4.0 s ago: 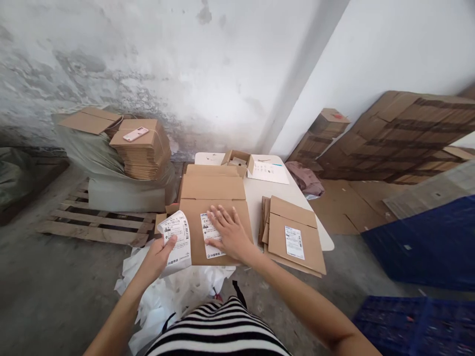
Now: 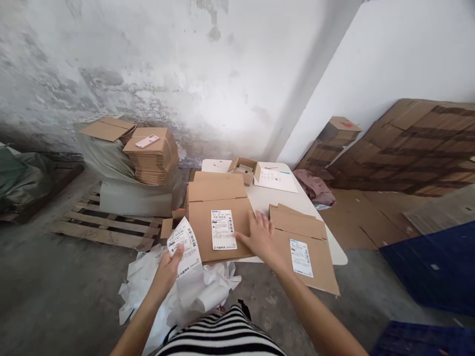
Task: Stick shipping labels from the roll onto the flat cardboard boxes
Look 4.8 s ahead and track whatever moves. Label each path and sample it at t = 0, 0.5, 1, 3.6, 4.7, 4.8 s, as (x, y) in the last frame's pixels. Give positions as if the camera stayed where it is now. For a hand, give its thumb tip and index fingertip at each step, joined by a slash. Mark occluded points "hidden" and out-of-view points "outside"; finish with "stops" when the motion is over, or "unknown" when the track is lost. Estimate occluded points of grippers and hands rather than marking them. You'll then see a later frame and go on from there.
strip of shipping labels: (185, 249) (194, 245) (202, 239) (200, 245) (172, 244) (186, 255)
flat cardboard box: (220, 220) (278, 211) (308, 249) hidden hidden hidden
flat cardboard box: hidden (223, 211) (223, 211) hidden (306, 224) (306, 224)
white shipping label: (223, 229) (281, 224) (304, 252) hidden hidden hidden
white shipping label: hidden hidden hidden hidden (241, 235) (229, 236)
left hand: (187, 244)/(190, 243) (194, 236)/(200, 231) (211, 257)/(213, 244) (205, 232)/(203, 237) (163, 232)/(172, 227) (175, 235)/(181, 234)
right hand: (234, 234)/(242, 217) (308, 229)/(307, 225) (231, 243)/(230, 221) unknown

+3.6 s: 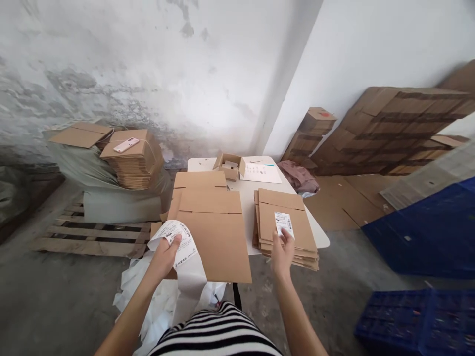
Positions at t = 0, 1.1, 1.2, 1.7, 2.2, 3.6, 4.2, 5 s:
strip of shipping labels: (180, 247) (152, 250) (167, 259) (173, 250) (180, 230) (143, 222) (172, 221) (170, 215)
flat cardboard box: (213, 232) (213, 232) (213, 232) (234, 231) (290, 220) (290, 220) (290, 220) hidden
flat cardboard box: hidden hidden hidden (199, 201) (199, 201) (199, 201) (218, 195) (268, 215)
white shipping label: hidden (222, 232) (213, 234) (235, 240) (293, 228) (293, 228) (293, 228) hidden
white shipping label: hidden hidden hidden hidden hidden (194, 190) (219, 206) (263, 219)
left hand: (184, 234)/(184, 239) (141, 239)/(152, 232) (154, 241)/(161, 238) (168, 237)/(173, 235) (191, 250)/(189, 236) (139, 215)/(146, 209) (170, 210)/(174, 209) (167, 209)/(178, 206)

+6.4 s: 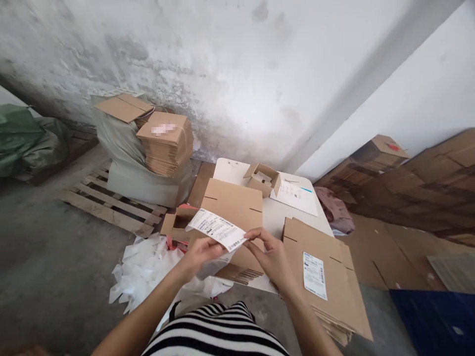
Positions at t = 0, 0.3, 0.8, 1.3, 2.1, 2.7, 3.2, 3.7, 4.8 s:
strip of shipping labels: (217, 233) (199, 254) (196, 245) (195, 238) (177, 225) (173, 233) (191, 233) (207, 230) (194, 239)
flat cardboard box: (232, 216) (232, 216) (232, 216) (232, 216) (232, 216) (232, 216) (238, 220) (330, 268) (330, 268)
white shipping label: hidden hidden hidden hidden (216, 239) (228, 228) (234, 229) (325, 270) (325, 270)
left hand: (224, 244)/(234, 240) (192, 223)/(203, 219) (196, 225)/(209, 222) (198, 227)/(210, 223) (176, 217)/(187, 213) (174, 221)/(182, 217) (198, 229)/(200, 228) (215, 239)/(215, 226) (200, 228)/(200, 231)
right hand: (239, 243)/(236, 238) (223, 246)/(221, 246) (205, 253)/(201, 243) (205, 252)/(204, 255) (243, 247)/(243, 256) (228, 219)/(228, 204) (260, 239)/(263, 235) (298, 241)/(301, 230) (241, 222)/(255, 213)

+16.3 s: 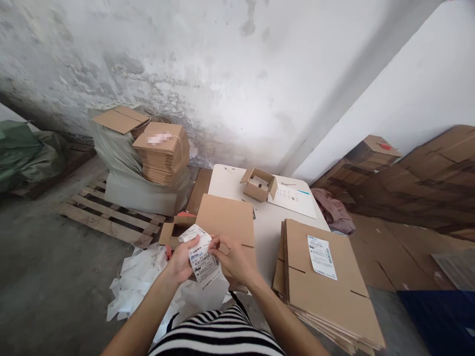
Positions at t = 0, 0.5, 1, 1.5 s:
strip of shipping labels: (201, 254) (197, 247) (194, 241) (207, 243)
flat cardboard box: (226, 229) (226, 229) (308, 250) (345, 272)
white shipping label: hidden (224, 222) (303, 229) (335, 250)
right hand: (212, 249)/(211, 248) (220, 220)/(229, 208) (337, 248)/(335, 248) (230, 243)/(228, 233)

